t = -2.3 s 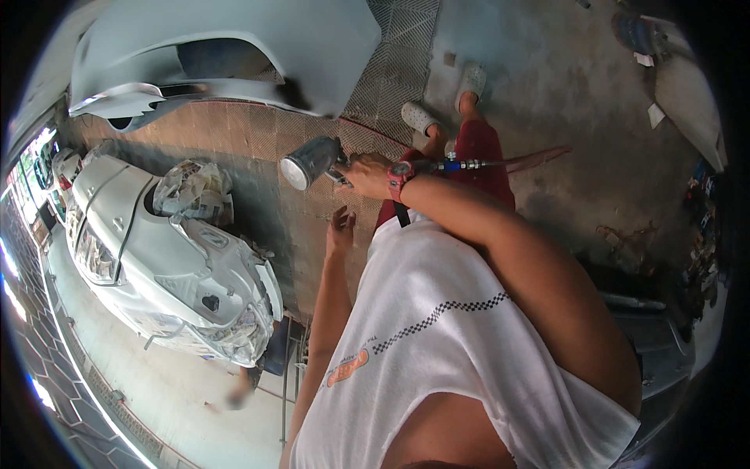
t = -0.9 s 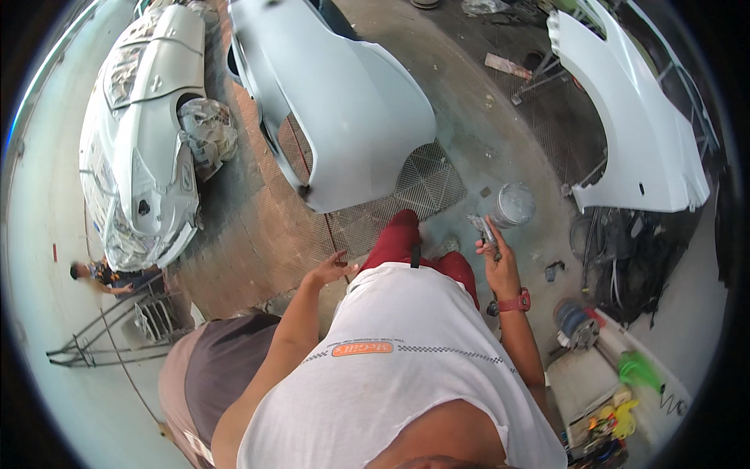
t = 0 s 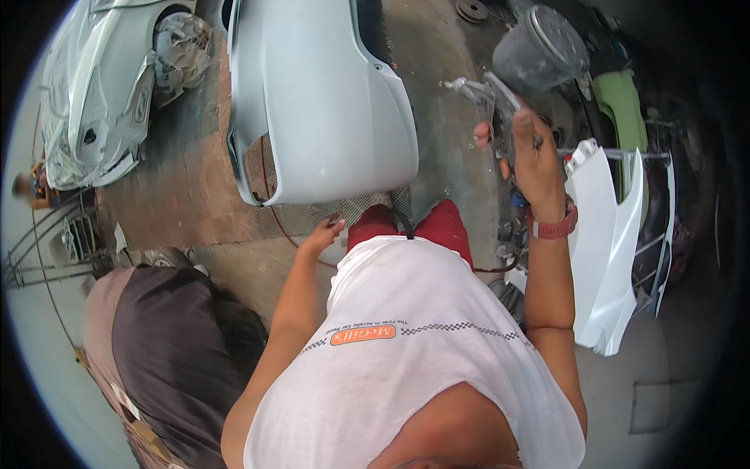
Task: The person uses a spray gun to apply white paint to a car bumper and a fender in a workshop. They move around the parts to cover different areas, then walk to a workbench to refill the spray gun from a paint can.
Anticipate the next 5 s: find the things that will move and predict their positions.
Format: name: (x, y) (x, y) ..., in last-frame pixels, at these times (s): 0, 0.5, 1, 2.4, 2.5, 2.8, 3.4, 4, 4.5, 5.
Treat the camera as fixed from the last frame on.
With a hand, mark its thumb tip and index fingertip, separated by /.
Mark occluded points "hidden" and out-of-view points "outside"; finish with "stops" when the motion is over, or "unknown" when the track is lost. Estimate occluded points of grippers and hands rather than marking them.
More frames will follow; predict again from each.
metal paint spray gun with cup: (518, 77) outside outside (458, 9) (460, 13) (479, 12) outside outside outside outside
left hand: (345, 221)/(336, 216) (369, 277)/(366, 281) (411, 270)/(403, 273) (408, 268)/(398, 272) (407, 267)/(397, 272) (417, 246)/(400, 250) (451, 129)/(423, 126) (443, 79)/(423, 80) (423, 87)/(414, 102) (448, 95)/(443, 111)
right hand: (521, 105)/(493, 91) outside/(405, 0) outside (465, 23)/(440, 16) (468, 26)/(443, 20) (487, 25)/(465, 22) (474, 3)/(446, 5) outside outside outside

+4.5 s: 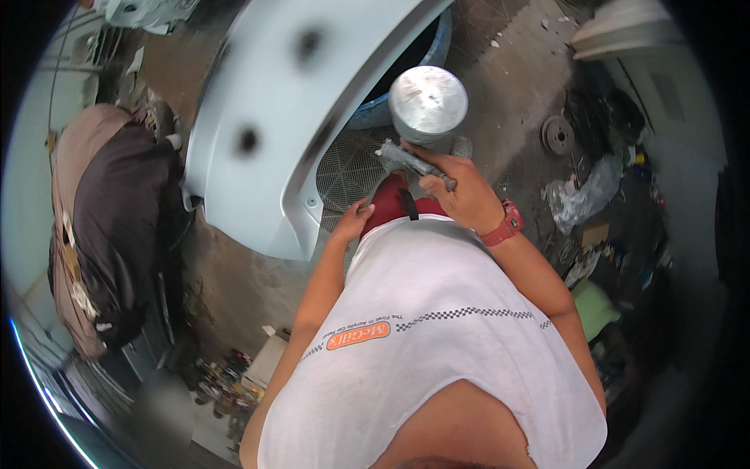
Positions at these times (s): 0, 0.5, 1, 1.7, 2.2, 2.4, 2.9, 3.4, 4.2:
metal paint spray gun with cup: (420, 127) (424, 75) (384, 64) outside outside outside (584, 1) (558, 22) outside
left hand: (374, 208)/(367, 203) (396, 223)/(388, 223) (399, 228)/(393, 229) (394, 217)/(387, 217) (393, 223)/(385, 222) (391, 221)/(383, 221) (388, 222)/(381, 223) (383, 212)/(375, 211) (379, 217)/(374, 216)
right hand: (418, 181)/(409, 147) (436, 125)/(410, 109) (401, 104)/(392, 109) outside/(540, 23) outside outside (582, 15)/(556, 13) (566, 47)/(534, 38) (602, 1)/(572, 4)

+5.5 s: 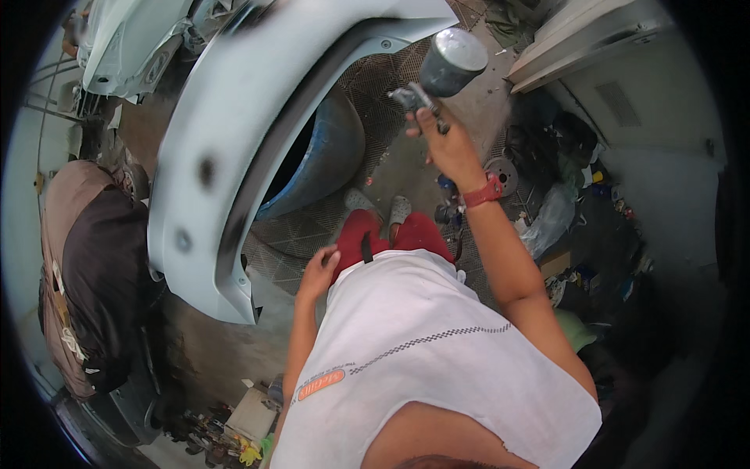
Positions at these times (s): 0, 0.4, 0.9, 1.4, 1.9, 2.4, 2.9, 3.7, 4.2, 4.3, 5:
metal paint spray gun with cup: (436, 82) (383, 73) (397, 23) (412, 13) (402, 11) (413, 12) (423, 9) (432, 7) stops
left hand: (339, 253)/(335, 248) (406, 178)/(407, 149) (433, 125)/(431, 95) (413, 94)/(399, 73) (423, 85)/(407, 70) (403, 82)/(370, 67) (426, 80)/(397, 51) (426, 76)/(393, 53) (414, 72)/(382, 57) (412, 70)/(382, 54) (415, 75)/(388, 59)
right hand: (420, 108)/(418, 91) (377, 101)/(371, 91) (401, 37)/(392, 63) (414, 29)/(415, 35) (419, 29)/(413, 29) (431, 29)/(418, 30) (440, 28)/(427, 31) (450, 26)/(433, 27) stops

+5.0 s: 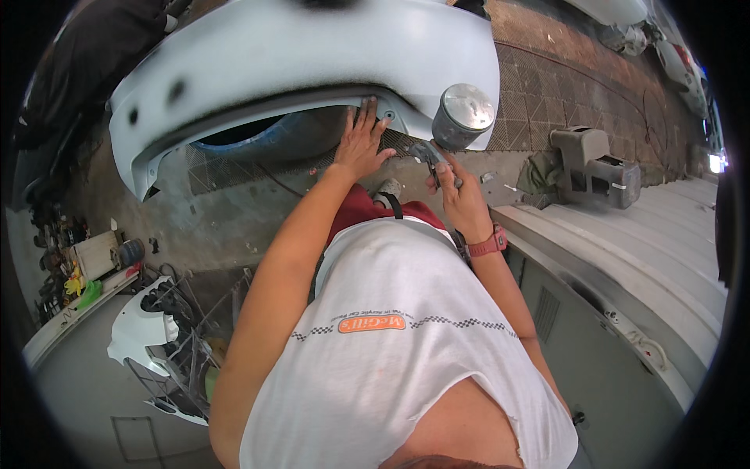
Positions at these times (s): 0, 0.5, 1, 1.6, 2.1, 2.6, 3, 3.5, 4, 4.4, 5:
metal paint spray gun with cup: (452, 134) (458, 137) (458, 140) (461, 143) (460, 140) (452, 139) (461, 142) (451, 142) (416, 151) (341, 150) (235, 157)
left hand: (394, 154)/(390, 123) (403, 176)/(405, 145) (378, 160)/(375, 127) (410, 166)/(401, 131) (387, 166)/(393, 136) (369, 138)/(351, 108) (391, 135)/(365, 106) (389, 150)/(390, 109) unknown
right hand: (437, 165)/(433, 147) (443, 167)/(438, 150) (444, 170)/(438, 155) (447, 172)/(443, 155) (445, 169)/(440, 153) (440, 169)/(434, 158) (449, 170)/(440, 156) (442, 171)/(434, 159) (409, 180)/(401, 167) (332, 184)/(329, 180) (230, 190)/(243, 176)

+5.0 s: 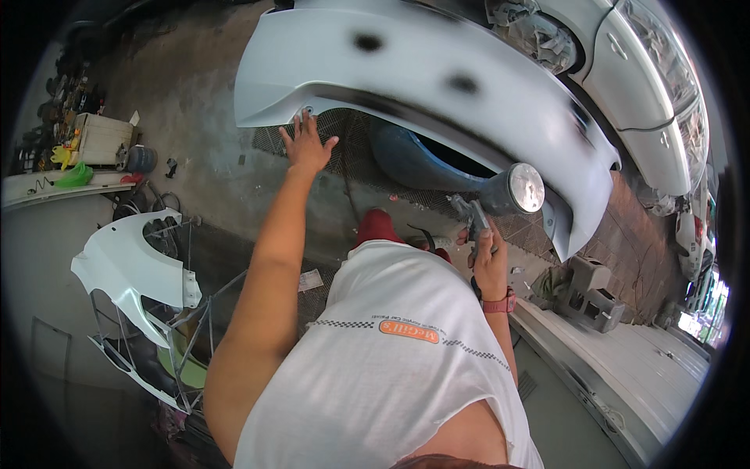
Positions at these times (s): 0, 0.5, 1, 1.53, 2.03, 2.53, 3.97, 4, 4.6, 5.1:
metal paint spray gun with cup: (496, 200) (483, 189) (448, 177) (358, 120) (346, 114) (334, 112) (532, 306) (533, 307) (565, 294) (578, 281)
left hand: (337, 137)/(312, 116) (343, 125)/(320, 107) (318, 147)/(310, 120) (329, 154)/(327, 128) (323, 172)/(333, 142) (305, 170)/(318, 142) (507, 222)/(516, 197) (509, 226)/(519, 201) (506, 265)/(522, 251) (513, 266)/(525, 248)
right hand: (485, 227)/(474, 212) (472, 220)/(465, 204) (437, 209)/(430, 190) (339, 145)/(346, 132) (325, 138)/(332, 125) (310, 140)/(327, 132) (514, 311)/(516, 294) (517, 313)/(518, 297) (557, 298)/(550, 286) (566, 293)/(563, 279)

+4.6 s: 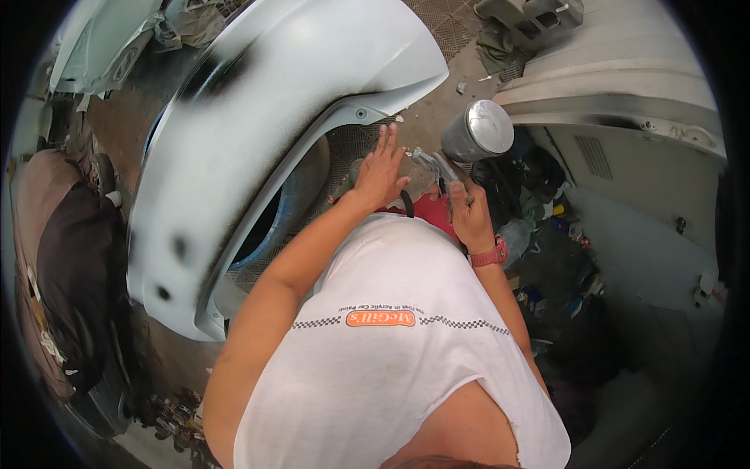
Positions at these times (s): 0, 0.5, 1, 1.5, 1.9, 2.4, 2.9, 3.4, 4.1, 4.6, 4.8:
metal paint spray gun with cup: (462, 147) (457, 109) (502, 101) (524, 114) (542, 108) (551, 110) (543, 102) (515, 102) (513, 113) (519, 126) (522, 131)
left hand: (404, 175)/(398, 146) (413, 163)/(398, 138) (413, 115)/(397, 83) (407, 54)/(380, 27) unknown
right hand: (451, 180)/(440, 160) (459, 148)/(443, 132) (507, 137)/(486, 121) (527, 148)/(507, 131) (550, 144)/(521, 127) (558, 145)/(529, 130) (549, 139)/(525, 123) (526, 141)/(502, 127) (524, 149)/(502, 135) (528, 157)/(503, 146) (526, 167)/(502, 155)

